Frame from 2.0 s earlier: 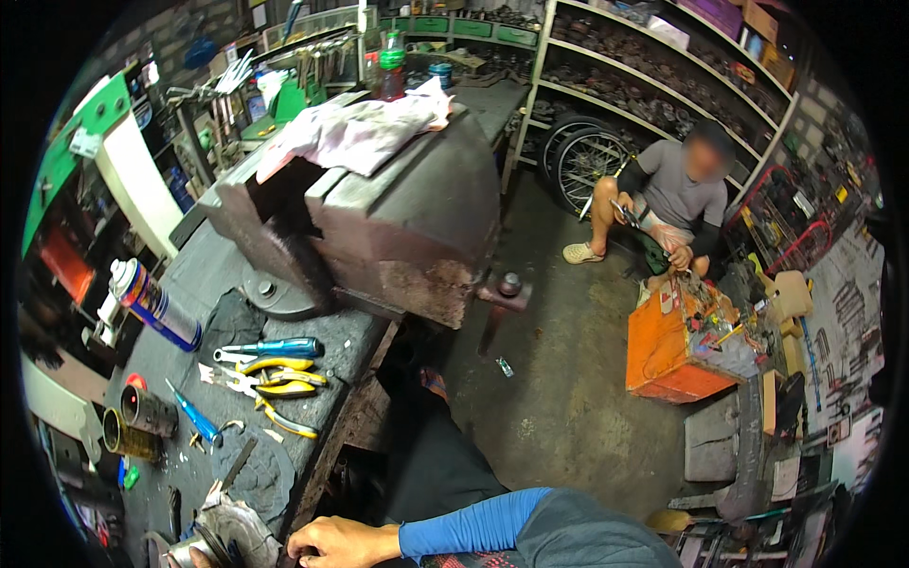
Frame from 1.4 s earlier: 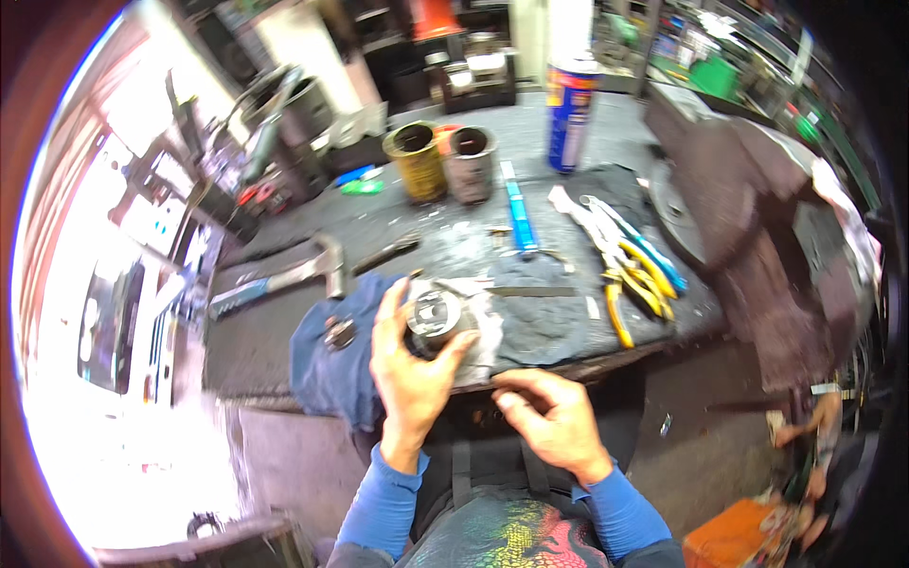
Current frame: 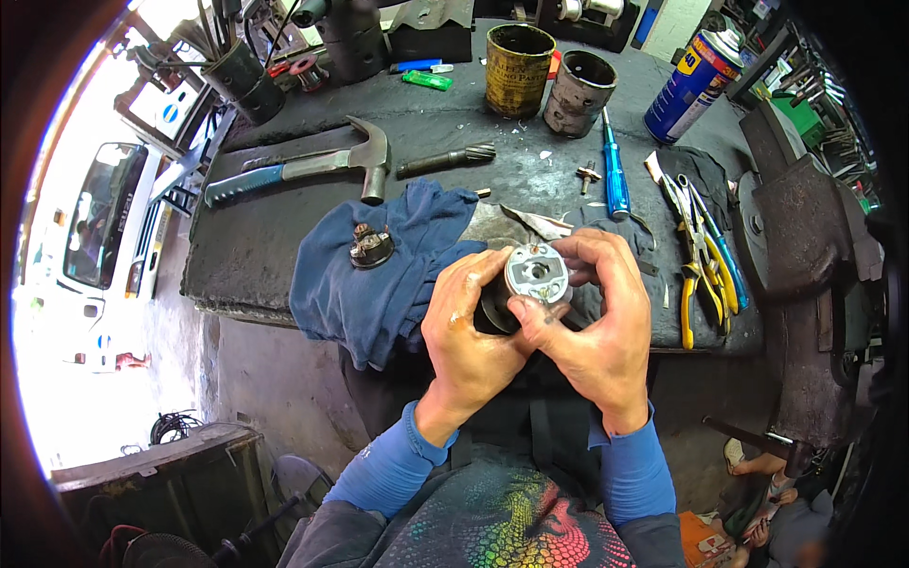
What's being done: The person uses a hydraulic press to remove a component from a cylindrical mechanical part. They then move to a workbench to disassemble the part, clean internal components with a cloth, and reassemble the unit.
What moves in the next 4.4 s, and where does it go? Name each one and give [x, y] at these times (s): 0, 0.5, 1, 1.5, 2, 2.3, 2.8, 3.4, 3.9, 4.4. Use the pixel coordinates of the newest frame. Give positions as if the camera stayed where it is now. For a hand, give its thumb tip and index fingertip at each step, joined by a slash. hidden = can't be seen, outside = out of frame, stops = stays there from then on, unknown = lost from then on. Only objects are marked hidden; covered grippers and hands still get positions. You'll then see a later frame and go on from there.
cylindrical metal solenoid housing: [531, 284] [533, 295] [533, 316] [551, 342] [549, 346] [551, 348] [548, 345] [532, 319] [523, 317] [521, 317]
left hand: [548, 305]/[505, 253] [541, 317]/[507, 264] [537, 334]/[507, 284] [554, 369]/[535, 332] [544, 363]/[530, 332] [540, 366]/[530, 330] [537, 366]/[527, 325] [538, 345]/[508, 290] [498, 326]/[494, 277] [506, 304]/[502, 283]
right hand: [518, 307]/[557, 249] [523, 319]/[556, 259] [527, 347]/[552, 273] [529, 404]/[589, 336] [522, 406]/[585, 345] [530, 405]/[587, 343] [532, 401]/[579, 339] [508, 365]/[555, 282] [512, 360]/[538, 287] [514, 356]/[533, 298]

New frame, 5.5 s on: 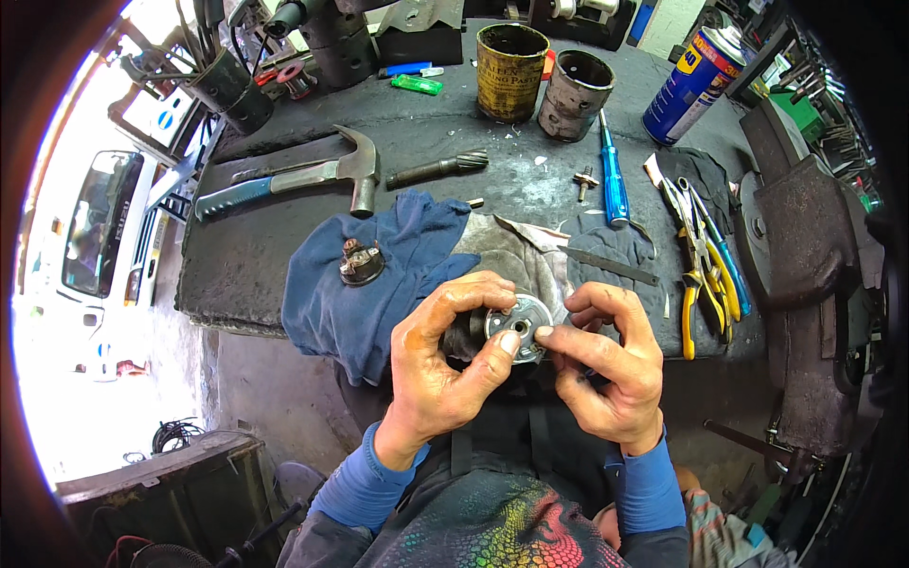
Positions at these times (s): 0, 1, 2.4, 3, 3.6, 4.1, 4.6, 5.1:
cylindrical metal solenoid housing: [504, 329] [519, 329] [534, 330] [496, 336] [492, 336] [501, 334] [518, 327] [514, 316]
splined steel shaft: [438, 169] [438, 169] [522, 138] [594, 303] [554, 324] [555, 317] [560, 294] [515, 254]
left hand: [510, 338]/[503, 300] [519, 337]/[523, 296] [544, 347]/[541, 287] [544, 373]/[525, 295] [544, 368]/[524, 290] [540, 352]/[532, 281] [538, 334]/[533, 287] [528, 319]/[515, 274]
right hand: [561, 362]/[546, 328] [576, 353]/[547, 301] [539, 169]/[547, 148] [555, 341]/[573, 294] [530, 339]/[548, 320] [528, 340]/[546, 315] [556, 347]/[573, 279] [496, 357]/[541, 285]

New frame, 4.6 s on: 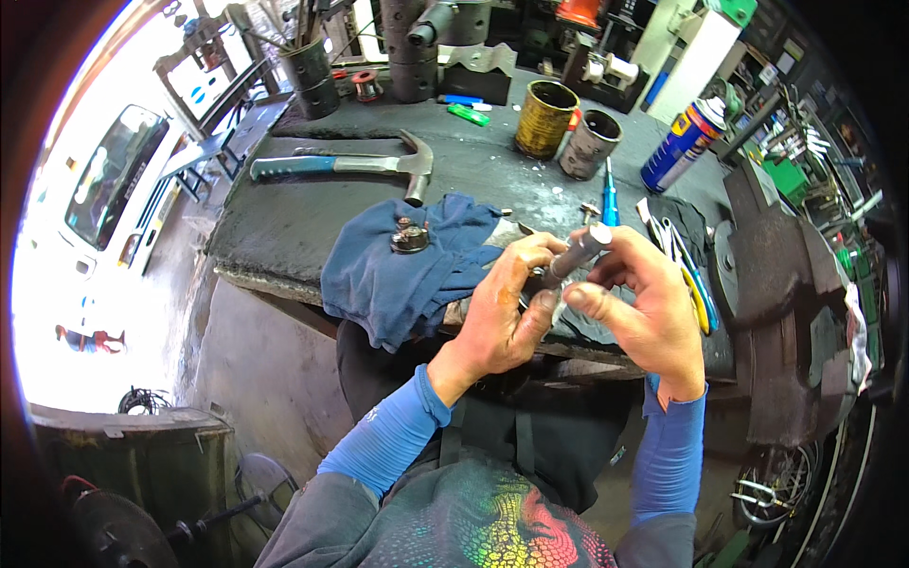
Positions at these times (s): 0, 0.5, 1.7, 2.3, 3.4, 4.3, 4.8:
cylindrical metal solenoid housing: [540, 288] [532, 290] [179, 94] [80, 170] [44, 213] [140, 58] [207, 5]
splined steel shaft: [575, 257] [545, 239] [129, 64] hidden hidden [123, 61] outside
left hand: [553, 297]/[554, 258] [547, 284]/[537, 257] [137, 70]/[167, 68] unknown
right hand: [569, 298]/[583, 252] [508, 331]/[553, 271] [182, 202]/[225, 78] [60, 226]/[98, 138] [47, 250]/[54, 196] [134, 80]/[149, 49] [195, 24]/[218, 0]

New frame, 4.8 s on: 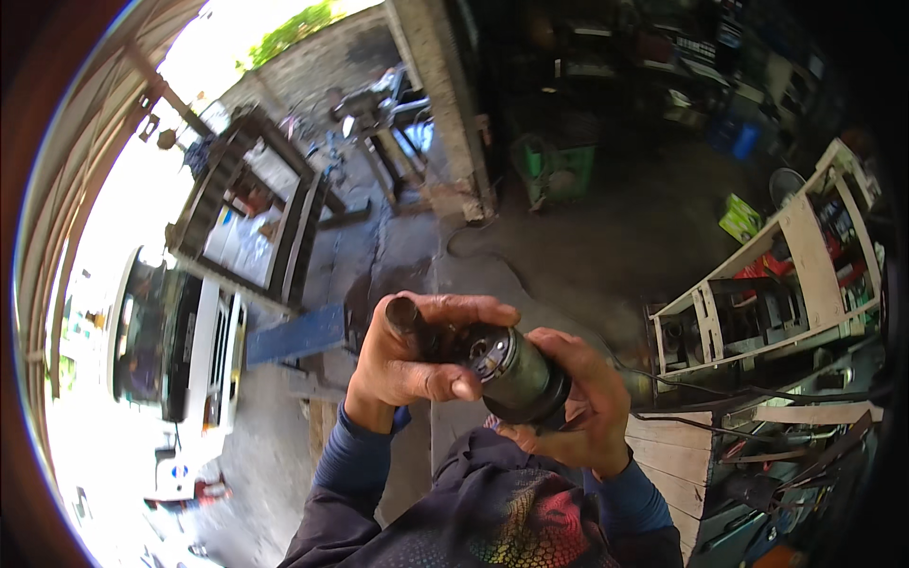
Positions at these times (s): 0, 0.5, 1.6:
cylindrical metal solenoid housing: [516, 376] [614, 144] [725, 96]
splined steel shaft: [415, 329] [569, 95] [721, 76]
left hand: [469, 407]/[496, 307] [597, 132]/[608, 113] [725, 83]/[733, 97]
right hand: [499, 437]/[535, 339] [597, 185]/[623, 139] [712, 97]/[732, 104]

